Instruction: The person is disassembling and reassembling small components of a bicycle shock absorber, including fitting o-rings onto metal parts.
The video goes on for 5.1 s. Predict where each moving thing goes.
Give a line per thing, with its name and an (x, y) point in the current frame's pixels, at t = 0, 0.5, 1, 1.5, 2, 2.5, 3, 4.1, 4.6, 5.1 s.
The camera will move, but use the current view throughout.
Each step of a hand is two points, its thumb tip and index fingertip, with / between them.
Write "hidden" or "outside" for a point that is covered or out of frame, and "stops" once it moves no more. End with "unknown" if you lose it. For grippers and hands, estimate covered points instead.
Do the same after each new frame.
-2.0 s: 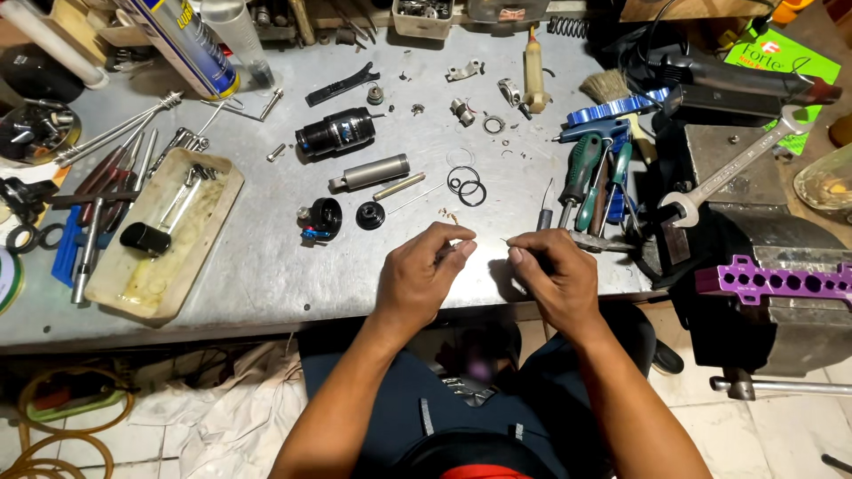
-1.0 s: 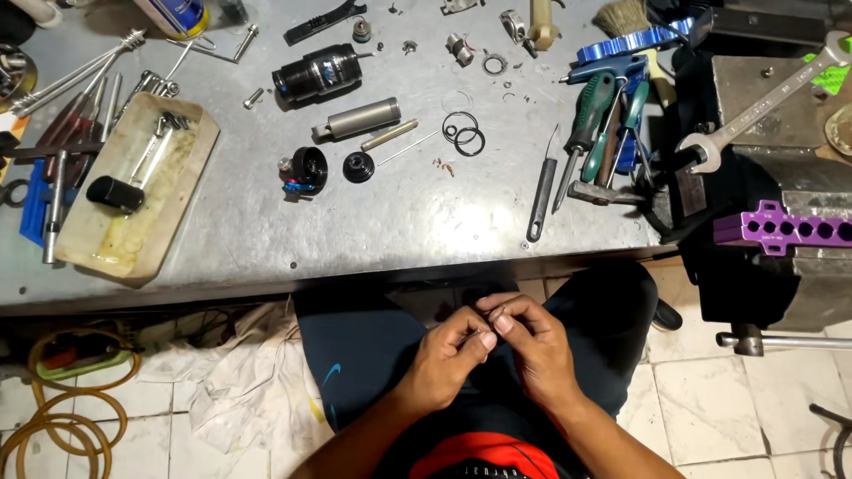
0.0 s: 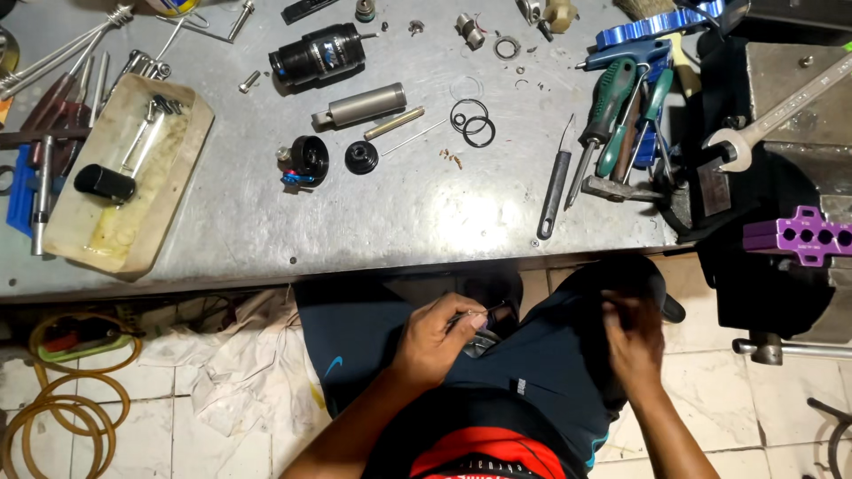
left hand: (478, 317)/(482, 313) (484, 313)/(488, 310) (481, 324)/(487, 321) (465, 316)/(468, 315) (465, 305)/(479, 302) (471, 310)/(482, 307) (471, 310)/(481, 307) (469, 321)/(473, 322) (464, 322)/(467, 322) (465, 322)/(458, 331)
right hand: (607, 308)/(607, 300) (618, 346)/(637, 325) (494, 328)/(491, 311) (514, 312)/(508, 305) (510, 309)/(505, 300) (500, 319)/(493, 307) (501, 322)/(489, 313) (495, 331)/(492, 325) (489, 335)/(488, 330) (495, 333)/(488, 336)

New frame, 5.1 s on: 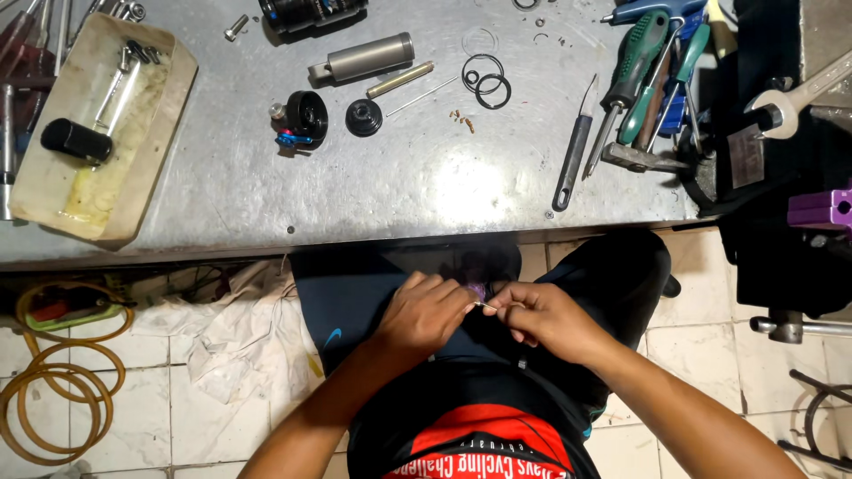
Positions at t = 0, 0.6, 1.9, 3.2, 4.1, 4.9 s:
small metal valve pin: (482, 305) (484, 312) (484, 314) (485, 279) (492, 219) (483, 302)
left hand: (473, 301)/(465, 310) (473, 308)/(483, 305) (476, 310)/(488, 303) (480, 278)/(497, 268) (483, 214)/(502, 207) (476, 302)/(490, 293)
right hand: (502, 312)/(494, 315) (503, 324)/(486, 320) (503, 324)/(490, 315) (512, 288)/(492, 278) (517, 231)/(497, 220) (510, 319)/(495, 303)

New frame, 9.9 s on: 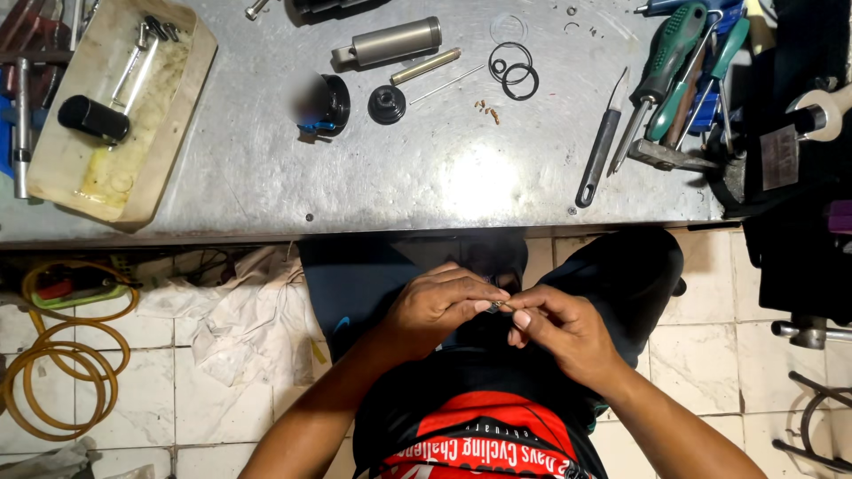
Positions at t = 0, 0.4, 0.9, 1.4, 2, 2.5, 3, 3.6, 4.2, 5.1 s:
small metal valve pin: (498, 305) (498, 302) (495, 297) (491, 293) (499, 297) (499, 298) (496, 293) (504, 244) (534, 228) (512, 167)
left hand: (490, 300)/(507, 295) (490, 299)/(507, 291) (488, 294)/(503, 287) (484, 287)/(496, 282) (489, 289)/(501, 286) (491, 290)/(504, 287) (489, 290)/(501, 286) (501, 245)/(491, 245) (508, 219)/(503, 217) (499, 167)/(518, 160)
right hand: (518, 317)/(505, 309) (516, 313)/(504, 303) (519, 310)/(505, 301) (519, 310)/(509, 303) (520, 305)/(507, 297) (518, 306)/(507, 299) (518, 300)/(509, 292) (536, 259)/(523, 248) (536, 233)/(519, 239) (534, 187)/(509, 176)

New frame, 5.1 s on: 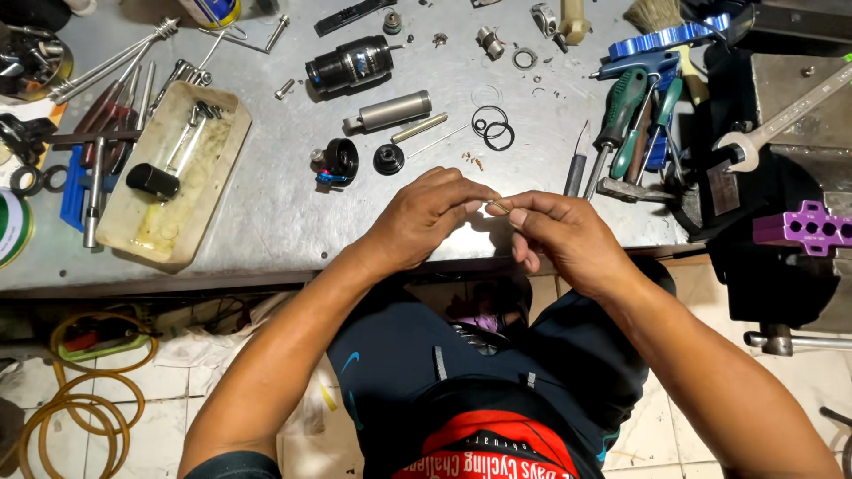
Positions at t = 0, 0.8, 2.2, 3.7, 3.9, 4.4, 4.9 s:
small metal valve pin: (493, 202) (490, 201) (492, 301) (496, 315) stops
tiny black o-ring: hidden hidden (515, 289) (504, 316) hidden hidden hidden
left hand: (480, 202)/(496, 196) (478, 197)/(498, 190) (486, 305)/(496, 292) (490, 310)/(499, 310) stops
right hand: (513, 218)/(493, 210) (513, 215)/(493, 206) (535, 302)/(520, 290) (517, 325)/(507, 318) stops

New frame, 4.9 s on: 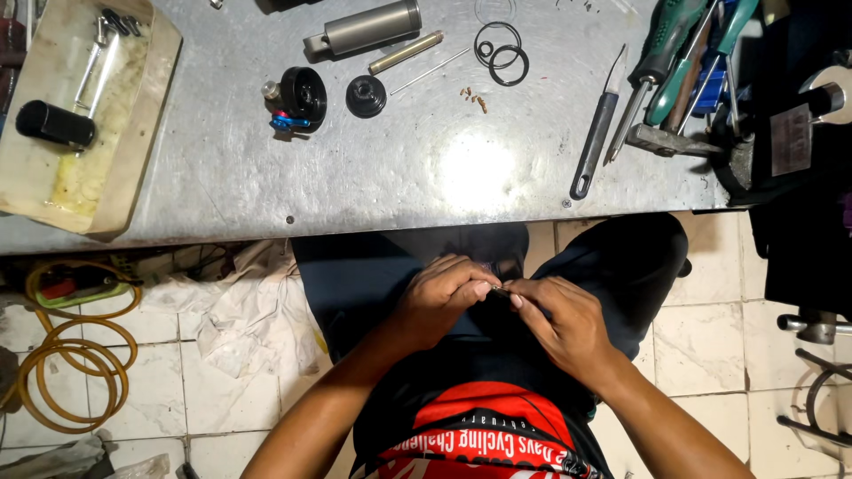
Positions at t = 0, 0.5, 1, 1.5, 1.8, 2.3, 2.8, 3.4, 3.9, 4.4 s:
small metal valve pin: (497, 286) (494, 284) (492, 284) (493, 284) (493, 284) (492, 285) (491, 159) (474, 127) stops
left hand: (488, 280)/(498, 281) (485, 279)/(493, 279) (484, 277)/(492, 278) (483, 277)/(493, 278) (482, 275)/(493, 278) (484, 279)/(490, 280) (485, 170)/(493, 165) (459, 120)/(472, 122) stops
right hand: (514, 295)/(505, 291) (512, 294)/(500, 285) (512, 293)/(498, 284) (514, 292)/(501, 287) (512, 292)/(500, 286) (511, 292)/(498, 286) (526, 189)/(510, 171) (499, 133)/(481, 120) (503, 133)/(485, 125) (506, 133)/(486, 123)

